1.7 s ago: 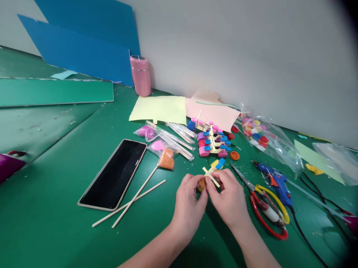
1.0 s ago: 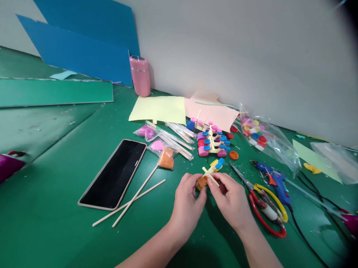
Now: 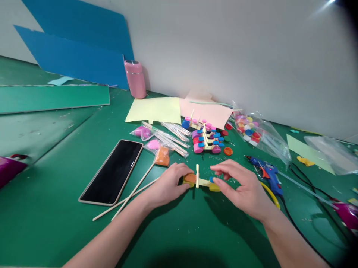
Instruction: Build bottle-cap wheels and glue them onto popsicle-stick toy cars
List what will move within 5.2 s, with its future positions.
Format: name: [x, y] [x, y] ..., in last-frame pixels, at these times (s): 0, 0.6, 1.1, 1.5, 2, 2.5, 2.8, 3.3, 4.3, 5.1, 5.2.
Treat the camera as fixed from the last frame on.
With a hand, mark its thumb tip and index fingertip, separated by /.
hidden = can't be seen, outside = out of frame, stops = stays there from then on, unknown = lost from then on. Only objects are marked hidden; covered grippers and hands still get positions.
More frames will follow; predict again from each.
left hand: [189, 184]/[198, 178] [189, 183]/[195, 179] [189, 183]/[196, 180] [189, 184]/[195, 182] [190, 183]/[195, 183] [190, 184]/[195, 182] [191, 184]/[194, 183] [189, 183]/[193, 180] [187, 183]/[188, 174] [187, 194]/[191, 174] [187, 194]/[191, 174]
right hand: [217, 179]/[211, 171] [198, 178]/[192, 181] [195, 178]/[194, 184] [194, 178]/[195, 184] [195, 177]/[196, 184] [195, 179]/[195, 184] [195, 179]/[194, 184] [196, 178]/[197, 183] stops

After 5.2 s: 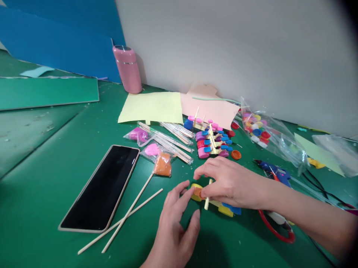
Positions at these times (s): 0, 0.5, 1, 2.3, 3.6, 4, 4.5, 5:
left hand: [195, 213]/[199, 188] [194, 213]/[197, 188] [194, 213]/[198, 189] [206, 197]/[209, 193] [206, 199]/[209, 195] [207, 199]/[211, 195] [207, 199]/[211, 197] [199, 197]/[204, 191]
right hand: [206, 195]/[205, 199] [207, 194]/[206, 198] [205, 195]/[204, 200] [213, 193]/[210, 199] stops

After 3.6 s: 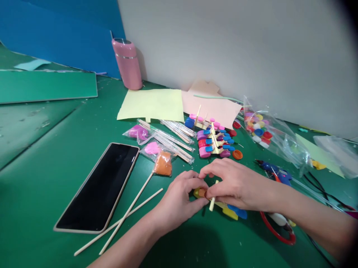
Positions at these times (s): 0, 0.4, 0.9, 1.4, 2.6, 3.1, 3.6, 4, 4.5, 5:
yellow popsicle-stick toy car with orange and blue clay: [217, 203] [217, 202] [217, 203] [218, 202] [219, 203] [220, 203] [223, 199] [226, 200] [228, 198] [228, 197]
left hand: [208, 199]/[211, 195] [209, 199]/[212, 195] [208, 199]/[212, 198] [200, 197]/[206, 192] [203, 194]/[211, 191] [202, 198]/[210, 180] [208, 210]/[206, 201] [213, 217]/[208, 208] [214, 216]/[218, 206] [214, 214]/[218, 206]
right hand: [214, 195]/[212, 200] [214, 196]/[212, 201] [214, 196]/[212, 200] [214, 196]/[211, 199] [215, 196]/[210, 198] [221, 194]/[210, 190] [251, 208]/[241, 183] [234, 225]/[234, 202] [226, 213]/[220, 201] [224, 211]/[219, 199]

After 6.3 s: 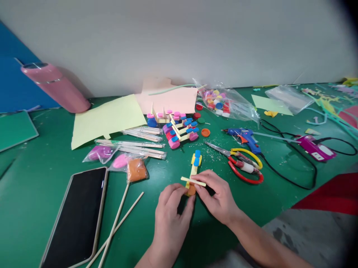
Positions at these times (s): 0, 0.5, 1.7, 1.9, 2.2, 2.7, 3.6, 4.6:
left hand: [190, 196]/[190, 193] [193, 201]/[191, 191] [193, 197]/[194, 189] [193, 197]/[194, 189] [192, 198]/[194, 189] [194, 198]/[192, 188] [194, 199]/[195, 188] [193, 187]/[195, 185]
right hand: [198, 187]/[190, 180] [208, 197]/[207, 188] [198, 196]/[193, 194] [198, 195]/[192, 194] [198, 196]/[193, 190] [205, 200]/[203, 196] [206, 200]/[199, 192] [209, 189]/[203, 181]

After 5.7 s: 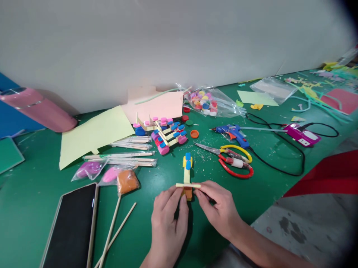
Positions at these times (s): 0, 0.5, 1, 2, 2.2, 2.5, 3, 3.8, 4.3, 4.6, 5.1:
left hand: [184, 199]/[188, 189] [186, 199]/[188, 189] [186, 199]/[187, 189] [186, 199]/[186, 190] [186, 194]/[187, 193] [188, 191]/[188, 196] [186, 190]/[188, 195] [191, 198]/[189, 185] stops
right hand: [199, 193]/[188, 190] [198, 193]/[191, 200] [198, 193]/[188, 189] [200, 192]/[191, 186] [201, 192]/[194, 191] [200, 192]/[193, 191] [200, 191]/[192, 191] [199, 192]/[197, 197] [193, 191]/[195, 195] stops

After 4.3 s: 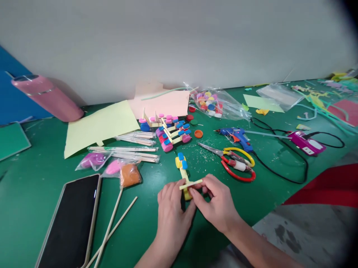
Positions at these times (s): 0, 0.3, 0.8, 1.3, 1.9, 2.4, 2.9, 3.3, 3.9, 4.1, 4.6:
right hand: [195, 190]/[196, 194] [195, 189]/[197, 195] [196, 190]/[195, 194] [198, 203]/[189, 188] [199, 201]/[191, 192] [201, 203]/[192, 198] [200, 201]/[193, 194] [200, 201]/[192, 195] [200, 201]/[191, 192] [200, 202]/[189, 193] [200, 201]/[191, 190]

